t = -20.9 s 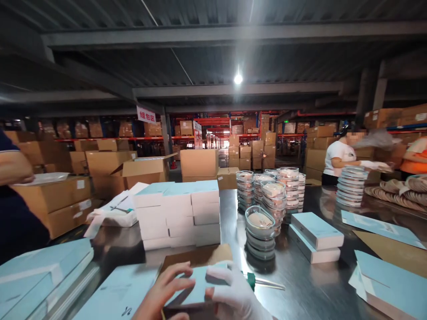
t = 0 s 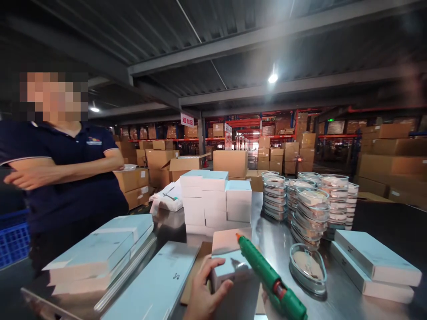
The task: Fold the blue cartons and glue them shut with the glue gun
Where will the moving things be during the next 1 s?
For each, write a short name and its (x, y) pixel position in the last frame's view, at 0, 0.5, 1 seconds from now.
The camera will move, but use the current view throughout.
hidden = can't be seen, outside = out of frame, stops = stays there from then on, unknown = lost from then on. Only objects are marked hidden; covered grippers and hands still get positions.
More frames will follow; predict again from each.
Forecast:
light blue carton: (234, 271) (233, 270) (242, 275)

